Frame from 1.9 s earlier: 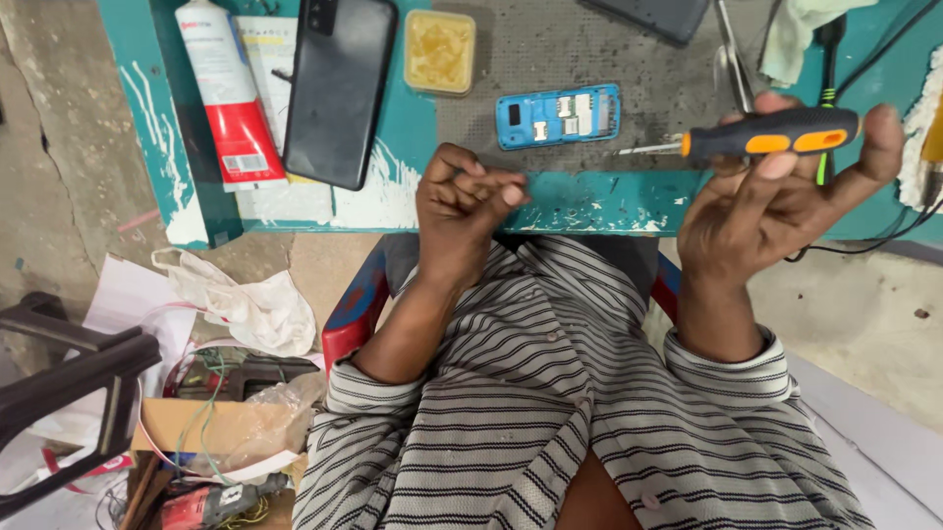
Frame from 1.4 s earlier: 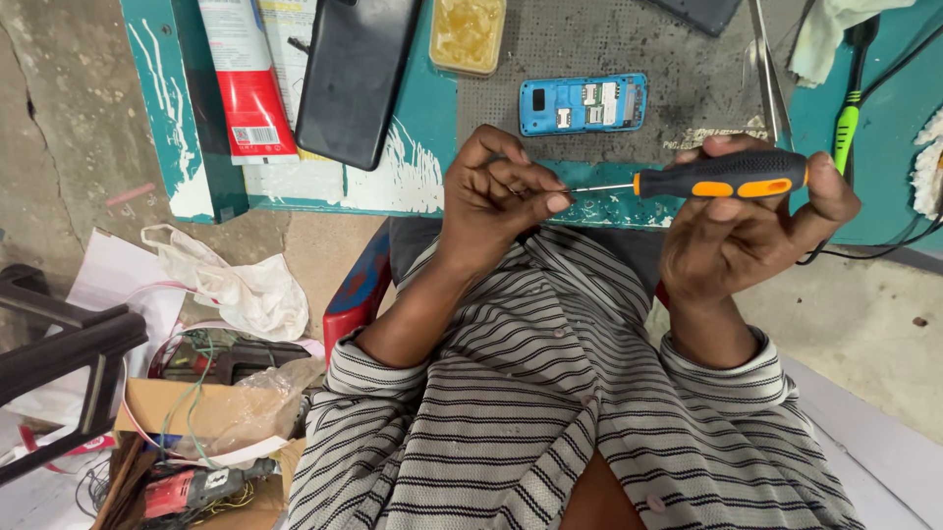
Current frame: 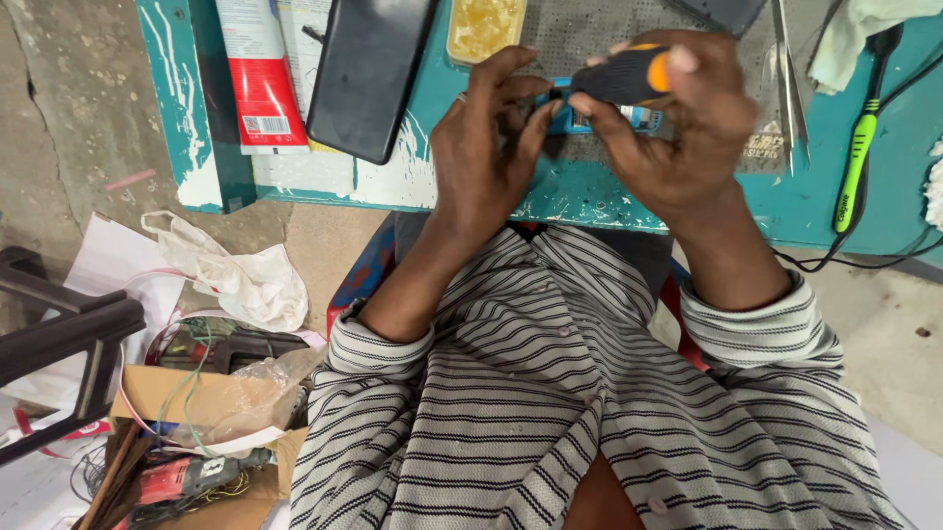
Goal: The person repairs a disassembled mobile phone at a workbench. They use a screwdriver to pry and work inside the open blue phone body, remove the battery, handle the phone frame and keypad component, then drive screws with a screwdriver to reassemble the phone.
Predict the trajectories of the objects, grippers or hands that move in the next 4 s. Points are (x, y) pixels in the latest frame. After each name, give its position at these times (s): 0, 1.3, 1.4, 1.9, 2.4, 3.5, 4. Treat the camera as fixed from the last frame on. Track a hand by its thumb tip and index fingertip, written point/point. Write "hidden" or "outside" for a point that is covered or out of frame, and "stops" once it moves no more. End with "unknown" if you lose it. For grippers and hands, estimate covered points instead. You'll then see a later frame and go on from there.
black and orange screwdriver: (619, 77) (566, 67) (565, 48) (574, 56) (571, 49) (563, 60) (567, 69)
left hand: (545, 110)/(521, 57) (564, 132)/(499, 52) (565, 134)/(498, 53) stops
right hand: (582, 102)/(680, 56) (550, 98)/(585, 44) (557, 92)/(588, 42) (552, 86)/(595, 39) (555, 89)/(593, 44) (556, 94)/(586, 53) (548, 102)/(582, 50)

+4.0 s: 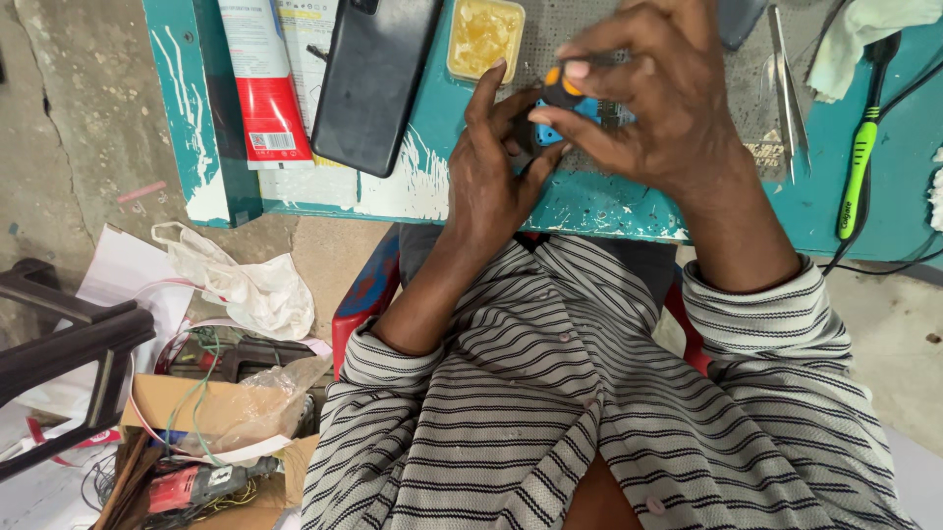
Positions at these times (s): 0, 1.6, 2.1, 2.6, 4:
black and orange screwdriver: (563, 85) (820, 141) (810, 138) (813, 136) (624, 145)
right hand: (546, 116)/(577, 68) (829, 151)/(900, 162) (805, 147)/(878, 158) (813, 148)/(888, 158) (593, 178)/(678, 134)

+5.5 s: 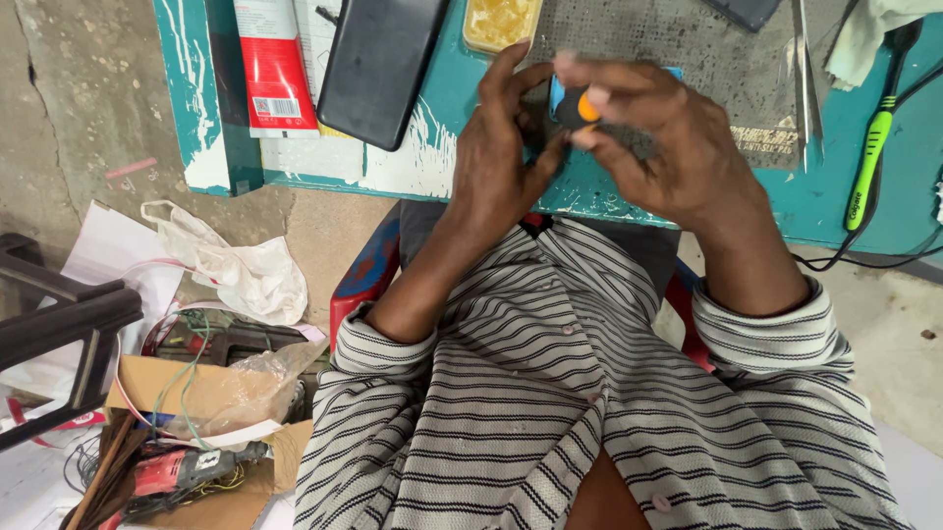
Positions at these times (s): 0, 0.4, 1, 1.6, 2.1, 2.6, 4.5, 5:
black and orange screwdriver: (579, 109) (585, 105) (570, 108) (572, 100) (570, 107) (566, 108) (873, 130) (861, 76)
open blue phone body: (601, 91) (609, 88) (602, 86) (637, 80) (671, 74) (609, 72) (674, 96) (674, 96)
left hand: (561, 136)/(512, 49) (569, 116)/(519, 25) (563, 113)/(519, 25) (569, 116)/(519, 26) (563, 114)/(517, 26) (558, 111)/(517, 26) (730, 16)/(701, 20) (661, 81)/(640, 35)
right hand: (568, 145)/(594, 101) (557, 138)/(590, 83) (564, 146)/(596, 96) (554, 139)/(586, 88) (559, 144)/(591, 101) (557, 148)/(580, 101) (859, 133)/outside (847, 91)/outside

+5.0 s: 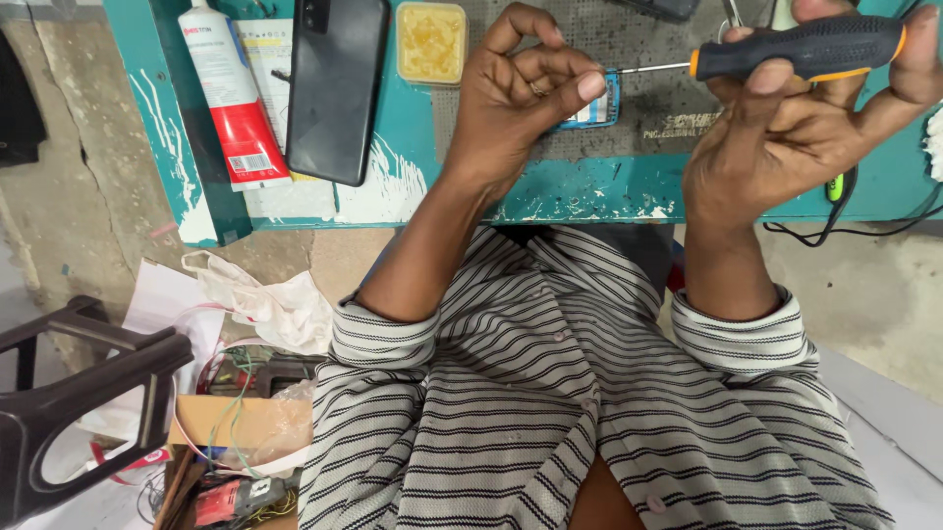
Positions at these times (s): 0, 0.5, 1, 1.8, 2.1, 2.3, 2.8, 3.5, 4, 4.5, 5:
black and orange screwdriver: (781, 52) (766, 40) (724, 32) (675, 36) (676, 30) (668, 37) (662, 35) (660, 37) (652, 40) (653, 46) (665, 44)
open blue phone body: (589, 103) (589, 103) (589, 103) (569, 102) (569, 104) (568, 104) (565, 102) hidden hidden (585, 85) (579, 84)
left hand: (590, 86)/(558, 47) (594, 96)/(563, 47) (619, 76)/(601, 0) (594, 77)/outside (596, 77)/outside (594, 76)/outside (579, 84)/outside unknown
right hand: (767, 69)/(908, 22) (750, 59)/(905, 10) (689, 71)/(805, 11) (647, 57)/(716, 14) (656, 59)/(725, 13) (647, 66)/(715, 22) (631, 67)/(693, 8) (631, 79)/(704, 24) (638, 74)/(689, 32) (629, 70)/(682, 28) (635, 77)/(700, 15)

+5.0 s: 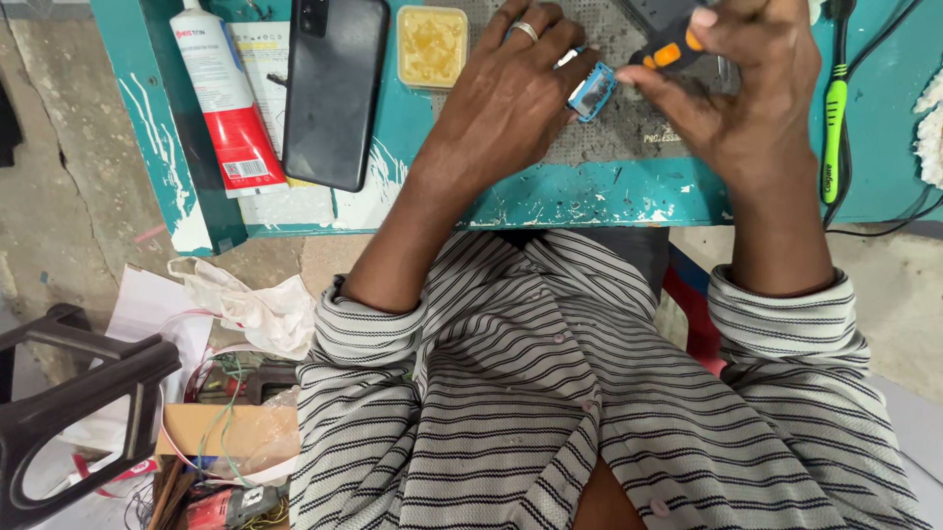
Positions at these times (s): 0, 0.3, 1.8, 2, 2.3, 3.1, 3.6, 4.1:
black and orange screwdriver: (670, 49) (684, 29) (818, 96) (818, 98) (827, 117) (794, 141) (787, 138) (784, 139)
left hand: (566, 97)/(590, 50) (586, 131)/(585, 67) unknown
right hand: (639, 81)/(708, 20) (647, 69)/(722, 18) (761, 94)/(900, 106) (767, 95)/(907, 110) (773, 116)/(933, 128) (725, 149)/(914, 153) (716, 148)/(909, 139) (711, 147)/(917, 137)

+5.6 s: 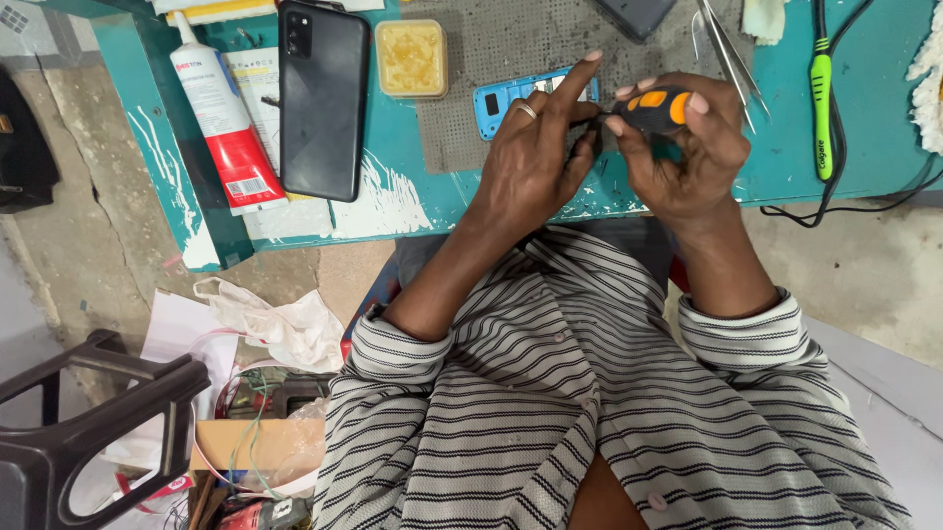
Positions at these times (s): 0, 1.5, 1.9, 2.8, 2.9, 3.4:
black and orange screwdriver: (653, 110) (628, 60) (639, 74) (622, 66) (633, 61) (630, 81)
left hand: (591, 138)/(585, 61) (550, 117)/(534, 41) (548, 119)/(523, 19) (550, 119)/(511, 10) stops
right hand: (612, 118)/(689, 103) (613, 99)/(653, 40) (608, 96)/(666, 41) (608, 97)/(653, 43) (608, 95)/(660, 34) (605, 105)/(652, 52)

